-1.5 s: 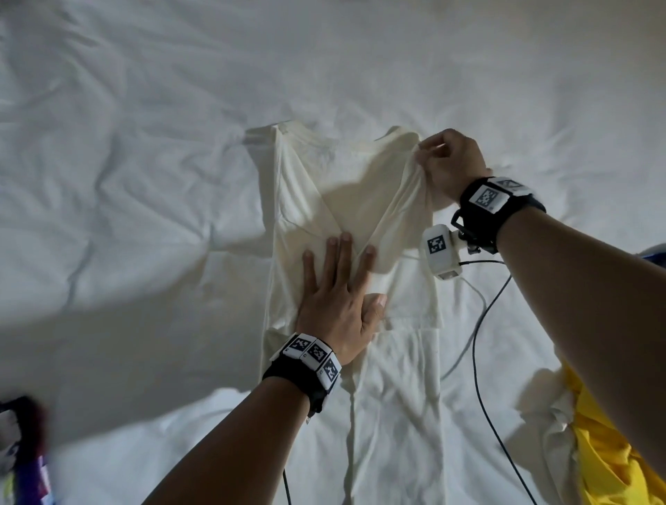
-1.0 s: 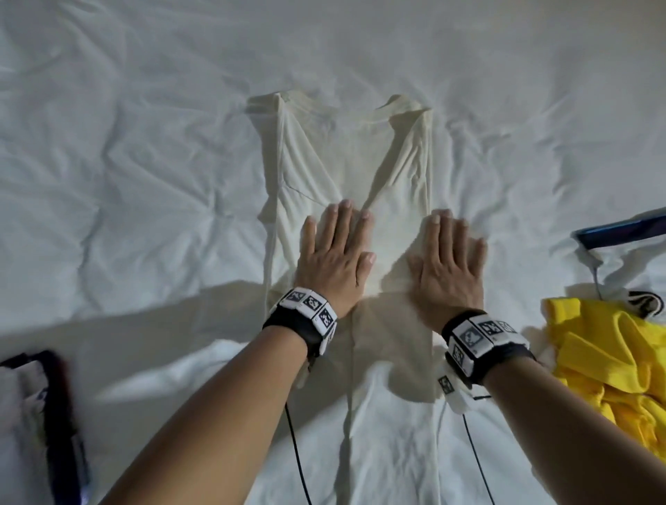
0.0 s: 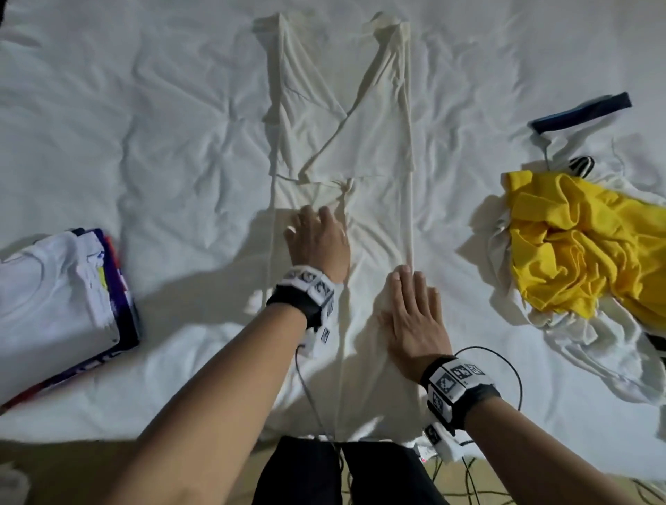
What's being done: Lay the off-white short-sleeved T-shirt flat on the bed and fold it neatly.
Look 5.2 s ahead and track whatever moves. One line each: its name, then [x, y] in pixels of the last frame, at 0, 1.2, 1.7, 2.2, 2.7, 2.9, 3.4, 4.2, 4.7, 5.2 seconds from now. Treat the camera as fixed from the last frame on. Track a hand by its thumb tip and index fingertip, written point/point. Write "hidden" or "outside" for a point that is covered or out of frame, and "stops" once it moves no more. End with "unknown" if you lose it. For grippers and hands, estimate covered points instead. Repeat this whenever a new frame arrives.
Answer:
off-white T-shirt with football player print: [346, 208] [343, 201] [341, 187] [345, 163] [347, 149] stops
left hand: [335, 229]/[325, 218] [295, 381]/[306, 370] [296, 164]/[291, 150] [281, 119]/[274, 134] [288, 110]/[277, 94] [336, 155]/[337, 122] [305, 132]/[288, 103] [319, 191]/[300, 157] [316, 224]/[308, 189] [279, 215]/[275, 227]
right hand: [387, 310]/[398, 274] [382, 389]/[369, 368] [391, 172]/[404, 159] [410, 121]/[422, 146] [401, 121]/[423, 103] [347, 154]/[351, 120] [383, 135]/[400, 108] [377, 185]/[393, 154] [372, 226]/[378, 193] [397, 235]/[408, 248]

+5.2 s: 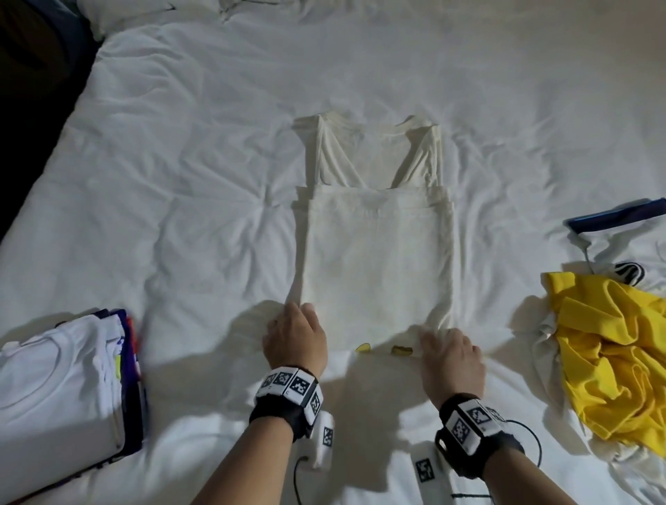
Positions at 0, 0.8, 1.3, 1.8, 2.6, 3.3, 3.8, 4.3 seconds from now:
off-white T-shirt with football player print: [378, 237] [381, 238] [378, 236] [378, 236] [377, 237] [379, 314] [377, 275] [373, 259]
left hand: [306, 305]/[299, 315] [370, 333]/[364, 293] [336, 360]/[333, 321] [335, 358]/[332, 318] [321, 345]/[329, 318] [325, 361]/[306, 374] [326, 239]/[319, 234] [322, 204]/[317, 206]
right hand: [429, 332]/[440, 344] [389, 340]/[398, 302] [448, 347]/[454, 356] [478, 354]/[474, 347] [424, 349]/[421, 320] [428, 375]/[426, 370] [438, 250]/[428, 248] [438, 208]/[439, 215]

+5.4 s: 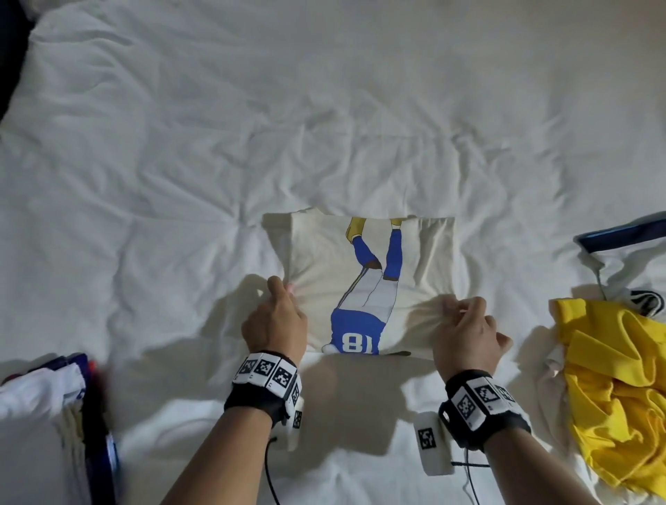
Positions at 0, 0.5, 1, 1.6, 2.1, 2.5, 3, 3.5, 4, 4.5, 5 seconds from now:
off-white T-shirt with football player print: [371, 283] [367, 283] [367, 283] [366, 282] [371, 287] [493, 267] [346, 325] [334, 327] stops
left hand: [287, 291]/[279, 292] [345, 282]/[344, 243] [347, 270]/[342, 231] [447, 282]/[414, 290] [446, 293]/[436, 275] [499, 245]/[486, 243] [284, 340]/[281, 343] [274, 372]/[269, 379] [240, 376]/[246, 370] [261, 309]/[255, 321] [255, 278]/[249, 282]
right hand: [462, 305]/[460, 310] [378, 293]/[390, 253] [383, 281]/[392, 242] [434, 330]/[455, 329] [437, 338]/[461, 355] [510, 306]/[534, 295] [293, 398]/[285, 388] [413, 356]/[422, 342] [412, 351]/[414, 358] [390, 295]/[405, 290] [401, 263]/[407, 273]

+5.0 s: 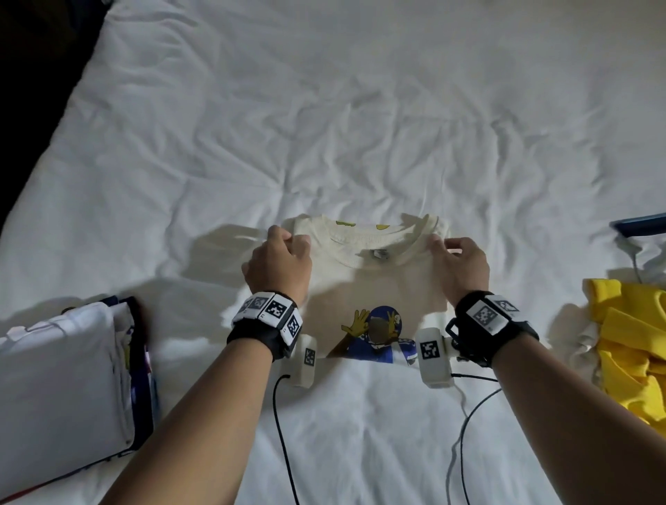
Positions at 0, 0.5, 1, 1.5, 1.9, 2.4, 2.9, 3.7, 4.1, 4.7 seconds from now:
off-white T-shirt with football player print: [370, 289] [371, 290] [367, 288] [368, 291] [368, 291] [368, 291] [366, 298] outside [8, 402] [9, 411]
left hand: [299, 235]/[292, 240] [288, 251]/[282, 269] [277, 305]/[280, 305] [314, 297]/[290, 264] [323, 267]/[303, 231] [321, 300]/[299, 267] [290, 309]/[304, 299] outside outside outside
right hand: [438, 233]/[442, 245] [446, 242]/[449, 260] [441, 285]/[441, 302] [405, 313]/[438, 282] [400, 274]/[430, 238] [405, 312]/[436, 280] [434, 327]/[435, 301] outside [76, 423]/[76, 383] [86, 435]/[75, 395]

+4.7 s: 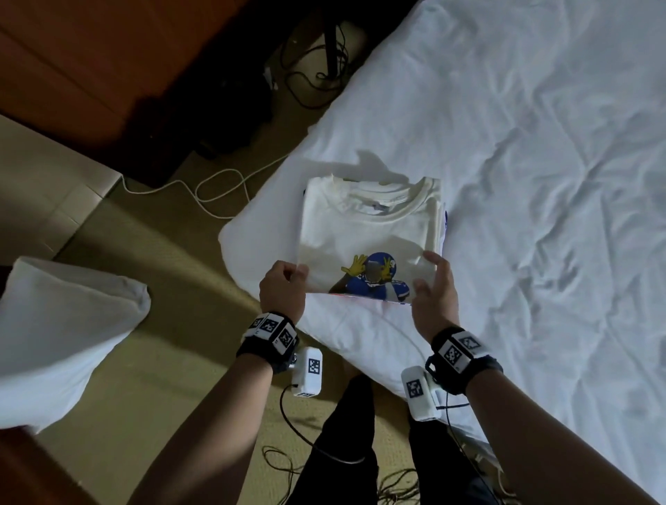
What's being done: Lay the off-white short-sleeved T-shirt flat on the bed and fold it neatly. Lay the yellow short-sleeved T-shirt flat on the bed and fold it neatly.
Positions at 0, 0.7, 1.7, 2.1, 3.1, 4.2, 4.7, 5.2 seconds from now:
off-white T-shirt with football player print: [369, 239] [370, 238] [367, 238] [367, 236] [382, 225] stops
left hand: [301, 266]/[299, 273] [348, 266]/[337, 230] [307, 256]/[296, 260] [291, 252]/[297, 258] [340, 249]/[327, 221] outside outside outside
right hand: [424, 283]/[427, 254] [370, 272]/[389, 239] [373, 267]/[394, 238] [374, 268]/[395, 237] [390, 267]/[413, 242] outside outside outside

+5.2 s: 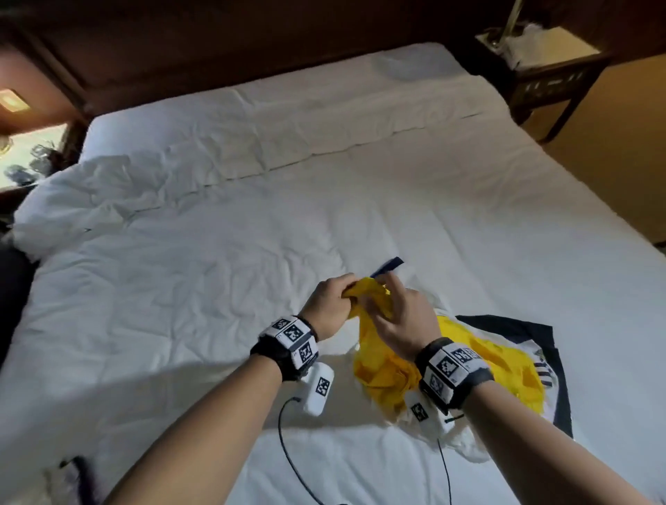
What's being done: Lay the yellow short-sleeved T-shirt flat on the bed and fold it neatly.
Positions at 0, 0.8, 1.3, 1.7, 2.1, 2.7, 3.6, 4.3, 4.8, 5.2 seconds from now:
yellow T-shirt: [437, 359] outside outside outside [129, 423] [101, 479] outside outside outside outside
left hand: [350, 301]/[362, 299] outside outside [48, 423]/[72, 375] [94, 324]/[112, 334] [105, 399]/[100, 403] [5, 419]/[35, 409] [34, 408]/[68, 400] [47, 398]/[59, 405] [26, 372]/[40, 386]
right hand: [367, 300]/[373, 289] [133, 288]/[132, 291] [130, 323]/[162, 334] outside/[11, 294] [146, 212]/[180, 211] [211, 276]/[197, 290] [66, 400]/[31, 407] [43, 393]/[51, 390] [82, 386]/[66, 399] [115, 369]/[102, 384]

